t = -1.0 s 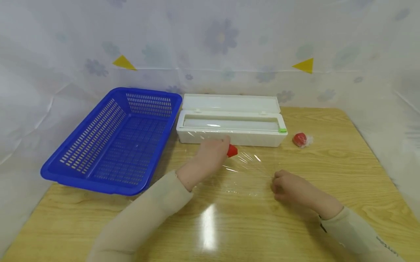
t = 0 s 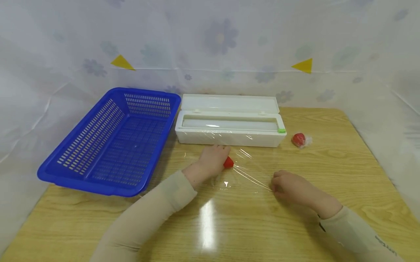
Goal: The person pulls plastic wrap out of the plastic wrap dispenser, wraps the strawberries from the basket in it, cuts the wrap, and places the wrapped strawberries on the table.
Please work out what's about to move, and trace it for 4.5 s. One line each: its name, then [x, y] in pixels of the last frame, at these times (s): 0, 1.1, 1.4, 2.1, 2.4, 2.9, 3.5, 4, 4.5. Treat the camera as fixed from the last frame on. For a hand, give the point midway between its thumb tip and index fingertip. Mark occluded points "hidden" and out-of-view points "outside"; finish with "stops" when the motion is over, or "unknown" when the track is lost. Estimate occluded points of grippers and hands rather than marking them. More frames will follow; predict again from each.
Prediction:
clear plastic wrap sheet: [236, 169] [235, 161] [237, 159] [234, 156] [234, 154] [234, 153] stops
left hand: [226, 160] [233, 177] [228, 173] [226, 166] [226, 165] [226, 162] [230, 156] [224, 154] [225, 161]
right hand: [277, 193] [279, 181] [281, 178] [281, 168] [271, 169] [230, 171] stops

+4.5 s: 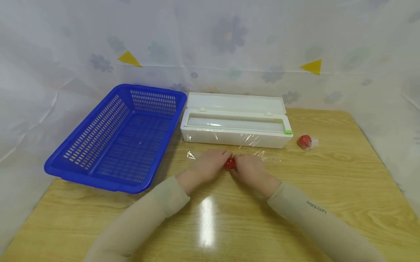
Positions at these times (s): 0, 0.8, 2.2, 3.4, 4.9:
red strawberry: [230, 163] [228, 162] [231, 152] [231, 146] [233, 142]
clear plastic wrap sheet: [238, 151] [237, 150] [236, 145] [236, 143] [235, 139]
left hand: [231, 161] [228, 157] [224, 150] [224, 144] [223, 142]
right hand: [237, 168] [236, 167] [234, 153] [240, 152] [247, 143]

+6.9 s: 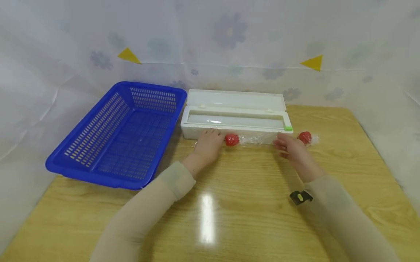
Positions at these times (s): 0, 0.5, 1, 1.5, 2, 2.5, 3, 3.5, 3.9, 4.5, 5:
clear plastic wrap sheet: [238, 136] [238, 137] [239, 138] [239, 137] [255, 141] [227, 136] [234, 137] [234, 137] [234, 136] [232, 136] [230, 136]
green slide cutter: [288, 128] [288, 128] [288, 128] [288, 128] [288, 128] [288, 128] [288, 128] [286, 129] [284, 128] [277, 128] [271, 127]
left hand: [223, 138] [222, 138] [221, 140] [231, 134] [273, 125] [287, 128] [290, 128] [288, 128] [286, 128] [280, 127] [274, 127]
right hand: [278, 135] [282, 142] [281, 142] [284, 139] [283, 140] [285, 140] stops

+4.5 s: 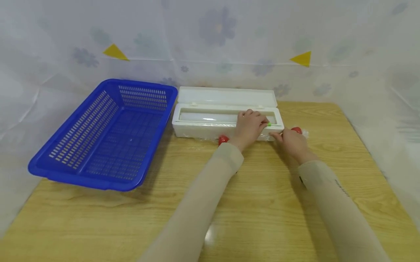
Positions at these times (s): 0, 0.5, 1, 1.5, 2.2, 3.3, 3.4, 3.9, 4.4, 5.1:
clear plastic wrap sheet: [224, 133] [222, 133] [217, 133] [238, 135] [234, 136] [236, 136] [235, 136] [227, 136] stops
green slide cutter: [268, 124] [263, 124] [256, 124] [242, 123] [235, 123] [227, 122] [225, 121] [204, 120] [195, 120] [184, 119]
left hand: [271, 123] [265, 123] [258, 123] [246, 122] [238, 122] [231, 120] [227, 118] [202, 112] [191, 113] [185, 114]

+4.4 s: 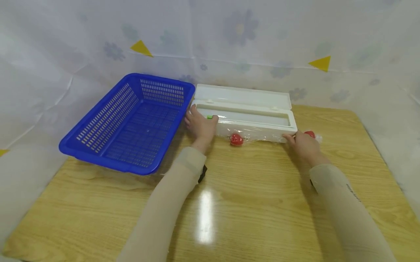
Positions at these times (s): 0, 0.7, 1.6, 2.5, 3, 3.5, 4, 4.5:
red strawberry: [236, 140] [236, 140] [236, 140] [236, 140] [241, 146] [247, 145] stops
clear plastic wrap sheet: [240, 135] [240, 135] [240, 135] [242, 142] [244, 144] [250, 146] [251, 147] [245, 147]
green slide cutter: [210, 117] [200, 116] hidden [194, 115] stops
left hand: [206, 110] [201, 111] [196, 110] [197, 124] [202, 129] [247, 140] [242, 145] [244, 143]

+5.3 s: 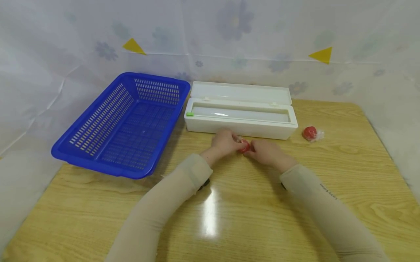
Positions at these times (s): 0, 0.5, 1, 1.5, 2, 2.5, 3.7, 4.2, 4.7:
red strawberry: [244, 146] [242, 139] [240, 137] [242, 137] [244, 140] [240, 138] [243, 136] [252, 139] hidden
clear plastic wrap sheet: [243, 145] [241, 137] [243, 143] [243, 140] [245, 140] [242, 138] [244, 134] [252, 137] hidden
left hand: [244, 143] [244, 131] [243, 129] [243, 131] [245, 134] [243, 128] [247, 131] [255, 134] [231, 121]
right hand: [250, 153] [244, 146] [246, 144] [247, 138] [251, 134] [245, 136] [247, 131] [256, 136] unknown

